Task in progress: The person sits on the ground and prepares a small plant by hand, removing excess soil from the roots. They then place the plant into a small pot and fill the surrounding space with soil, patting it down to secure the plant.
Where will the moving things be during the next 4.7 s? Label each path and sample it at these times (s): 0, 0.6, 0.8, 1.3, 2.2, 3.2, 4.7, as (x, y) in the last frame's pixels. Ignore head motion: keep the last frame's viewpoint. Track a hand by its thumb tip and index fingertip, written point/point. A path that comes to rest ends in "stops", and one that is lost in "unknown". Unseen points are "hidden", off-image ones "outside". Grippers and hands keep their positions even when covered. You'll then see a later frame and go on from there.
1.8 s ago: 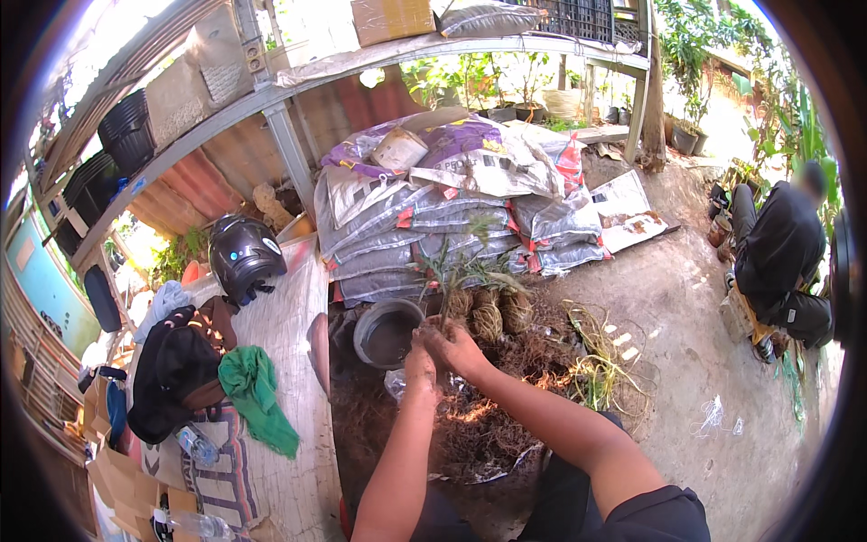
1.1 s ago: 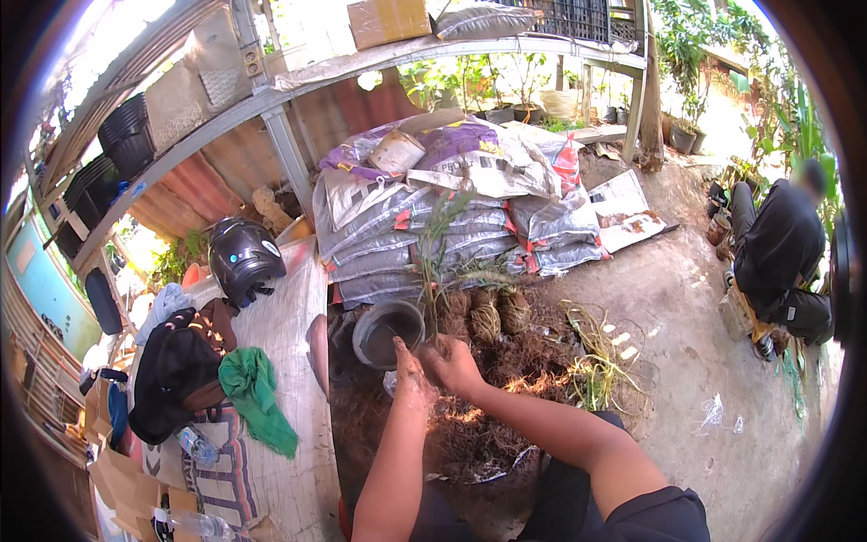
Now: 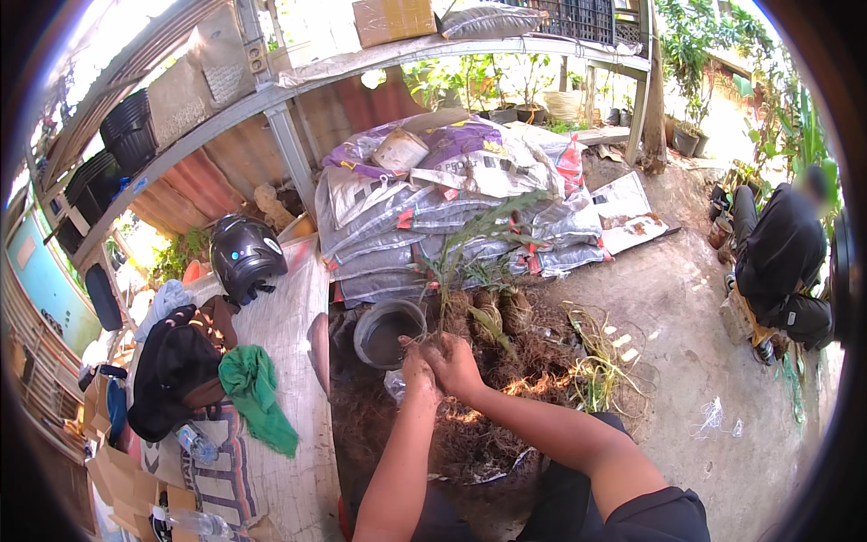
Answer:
leafy seedling with soil root ball: (435, 346) (420, 342) (416, 345) (399, 331) (394, 329) (392, 333) (447, 336)
left hand: (401, 336)/(431, 338) (388, 338)/(422, 325) (376, 335)/(414, 327) (362, 325)/(394, 317) (364, 324)/(386, 318) (359, 328)/(382, 321) (429, 317)/(450, 314)
right hand: (427, 348)/(432, 343) (418, 348)/(418, 329) (440, 321)/(432, 310) (469, 416)/(470, 415) (468, 420)/(474, 411) (473, 398)/(481, 395) (472, 299)/(450, 295)

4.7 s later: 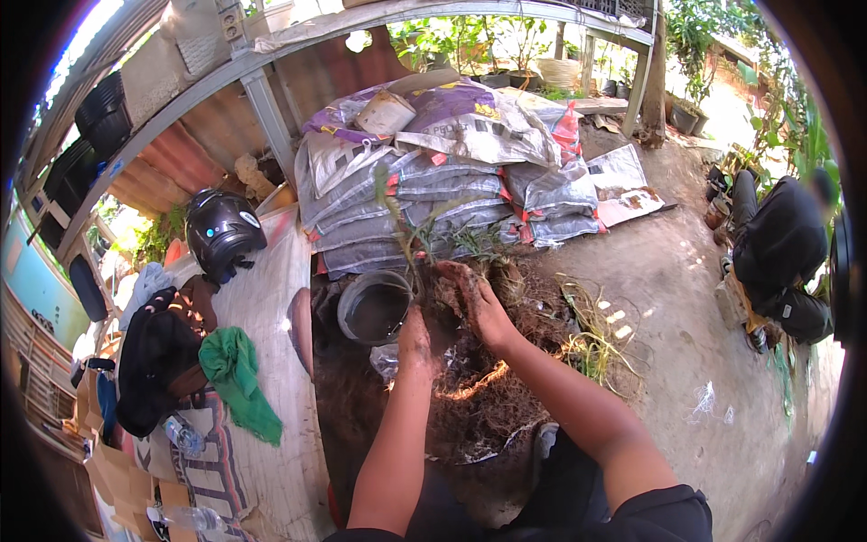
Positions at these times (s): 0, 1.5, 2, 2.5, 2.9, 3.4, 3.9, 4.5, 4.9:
leafy seedling with soil root ball: (436, 314) (428, 320) (429, 328) (429, 325) (425, 326) (421, 327) (409, 325) (391, 319) (372, 319)
left hand: (417, 293)/(439, 289) (397, 309)/(433, 299) (393, 317)/(428, 309) (395, 314)/(430, 302) (401, 323)/(425, 314) (391, 316)/(420, 311) (375, 305)/(401, 305) (357, 306)/(386, 300) (340, 311)/(367, 300)
right hand: (464, 275)/(439, 269) (428, 310)/(424, 298) (435, 318)/(431, 313) (430, 315)/(426, 312) (422, 328)/(420, 323) (418, 330)/(416, 321) (460, 280)/(446, 277) (457, 394)/(457, 387) (468, 376)/(466, 366)

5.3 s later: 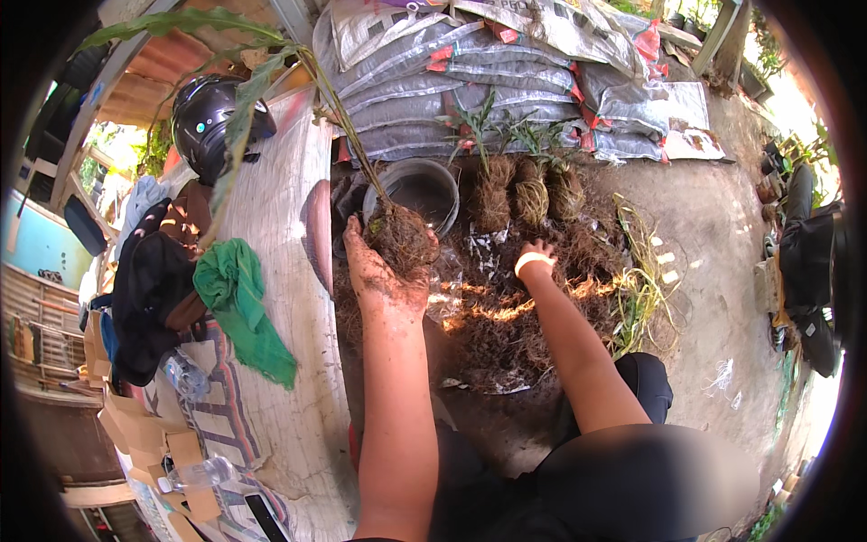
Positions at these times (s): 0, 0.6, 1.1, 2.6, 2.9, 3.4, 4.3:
leafy seedling with soil root ball: (400, 234) (389, 237) (401, 231) (412, 229) (410, 231) (409, 230) (432, 235)
left hand: (349, 216)/(390, 206) (342, 220)/(379, 209) (354, 217)/(383, 203) (367, 212)/(397, 199) (370, 212)/(396, 198) (367, 216)/(393, 203) (393, 216)/(417, 207)
right hand: (522, 265)/(526, 249) (474, 293)/(472, 285) (504, 275)/(505, 267) (498, 308)/(504, 305) (498, 318)/(507, 310) (500, 318)/(496, 303) (524, 264)/(520, 253)

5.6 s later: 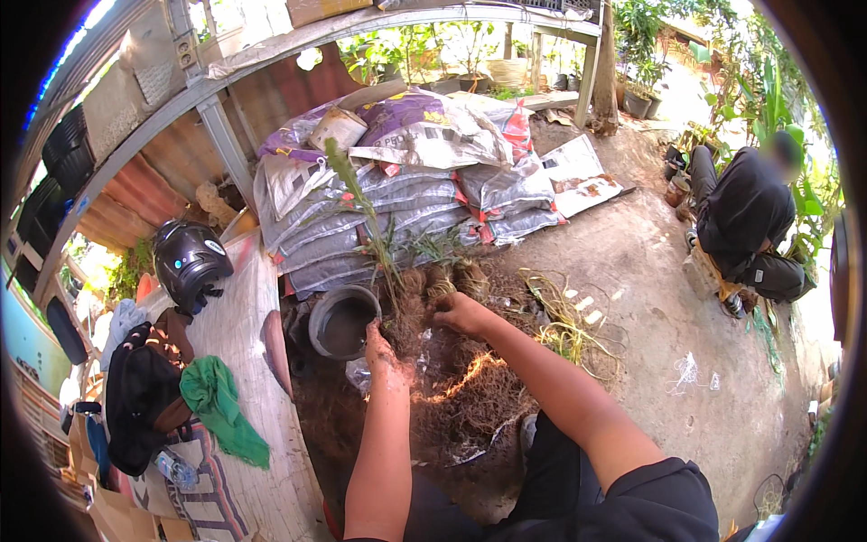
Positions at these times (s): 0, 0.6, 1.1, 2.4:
left hand: (374, 317)/(390, 315) (380, 314)/(394, 309) (382, 308)/(402, 302) (388, 306)/(412, 306)
right hand: (432, 318)/(429, 312) (396, 327)/(406, 300) (405, 306)/(401, 288) (415, 300)/(428, 294)

